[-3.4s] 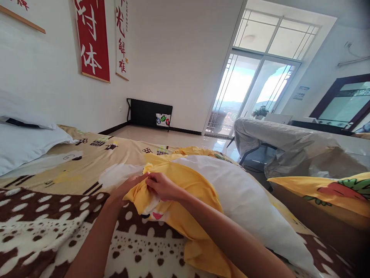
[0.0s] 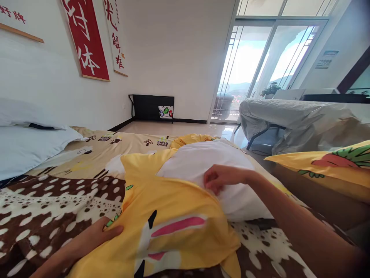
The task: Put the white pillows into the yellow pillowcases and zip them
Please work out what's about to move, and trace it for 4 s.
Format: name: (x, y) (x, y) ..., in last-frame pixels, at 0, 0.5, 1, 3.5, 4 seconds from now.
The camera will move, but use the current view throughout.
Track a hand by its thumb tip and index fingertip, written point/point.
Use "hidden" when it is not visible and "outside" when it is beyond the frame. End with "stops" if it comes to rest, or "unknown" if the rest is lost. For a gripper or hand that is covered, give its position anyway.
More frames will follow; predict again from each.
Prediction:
yellow pillowcase with rabbit and carrot print: (165, 220) (160, 205) hidden (148, 165) (141, 172)
white pillow with dark blue label: (217, 176) (220, 179) (228, 180) (217, 193) (227, 189)
left hand: (124, 221)/(113, 230) (120, 202)/(103, 212) unknown
right hand: (203, 177)/(206, 178) (201, 148)/(204, 149) (220, 186)/(212, 179) (212, 158)/(203, 156) (139, 127)/(139, 136)

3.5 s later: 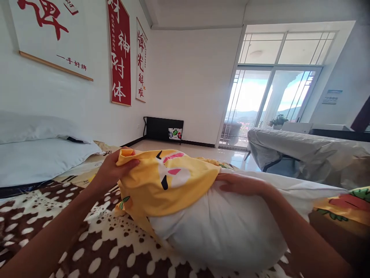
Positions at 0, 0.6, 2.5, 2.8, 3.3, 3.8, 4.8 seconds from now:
yellow pillowcase with rabbit and carrot print: (165, 181) (160, 187) (162, 177) (149, 167) (151, 164) (164, 168) (158, 161)
white pillow with dark blue label: (225, 220) (235, 214) (253, 219) (250, 216) (249, 214) (232, 206) (218, 213)
left hand: (140, 162)/(136, 158) (116, 172)/(122, 155) (125, 144)/(119, 148) (193, 193)/(205, 184) (189, 173)/(191, 174) (202, 182)/(198, 187) (199, 170)/(200, 170)
right hand: (220, 183)/(211, 180) (162, 149)/(160, 156) (228, 199)/(216, 175) (226, 180)/(212, 166) (193, 229)/(195, 192) (188, 190)/(188, 180) (222, 206)/(213, 197)

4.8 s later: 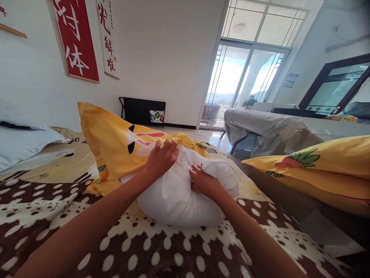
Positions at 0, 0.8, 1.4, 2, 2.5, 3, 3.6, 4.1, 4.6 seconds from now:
yellow pillowcase with rabbit and carrot print: (124, 145) (134, 147) (136, 144) (137, 147) (134, 161) (125, 180) (111, 180) (142, 160) (162, 147)
white pillow with dark blue label: (185, 189) (186, 182) (187, 176) (185, 168) (187, 161) (186, 171) (181, 174) (127, 120) (163, 189)
left hand: (171, 150)/(173, 151) (185, 164)/(181, 166) (136, 169)/(136, 172) (139, 174)/(141, 175) (167, 180)/(165, 182) (166, 171)/(155, 172) (156, 198)/(160, 190) (154, 176)/(155, 180) unknown

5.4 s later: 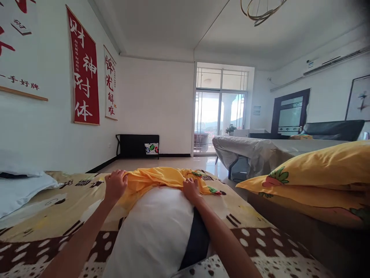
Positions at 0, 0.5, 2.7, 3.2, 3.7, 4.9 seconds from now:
yellow pillowcase with rabbit and carrot print: (155, 178) (152, 180) (163, 226) (156, 217) (151, 211) (149, 198)
left hand: (126, 174)/(127, 175) (117, 171)/(118, 172) (121, 195)/(121, 212) unknown
right hand: (186, 184)/(184, 185) (171, 192)/(173, 185) (198, 185)/(203, 196) unknown

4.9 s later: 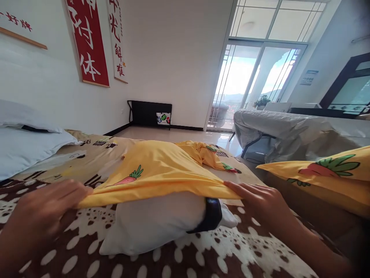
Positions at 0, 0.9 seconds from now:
yellow pillowcase with rabbit and carrot print: (159, 170) (158, 145)
left hand: (76, 200)/(90, 196) (120, 114)/(113, 120)
right hand: (241, 194)/(226, 185) (198, 126)/(199, 129)

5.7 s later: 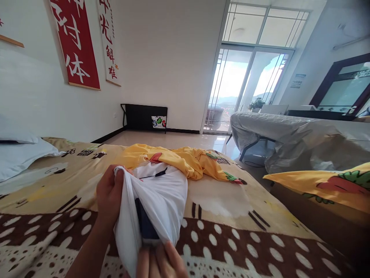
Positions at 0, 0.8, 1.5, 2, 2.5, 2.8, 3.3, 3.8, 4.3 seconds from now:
yellow pillowcase with rabbit and carrot print: (151, 156) (151, 156) (151, 156) (151, 156) (138, 174) (131, 183) (136, 184) (136, 176) (143, 177)
white pillow with dark blue label: (156, 199) (160, 224) (156, 229) (174, 245) (177, 242) (180, 240) (179, 264) (172, 244) (182, 233)
left hand: (122, 170)/(125, 175) (159, 176)/(157, 186) (152, 190)/(162, 188) (166, 208)/(177, 203) unknown

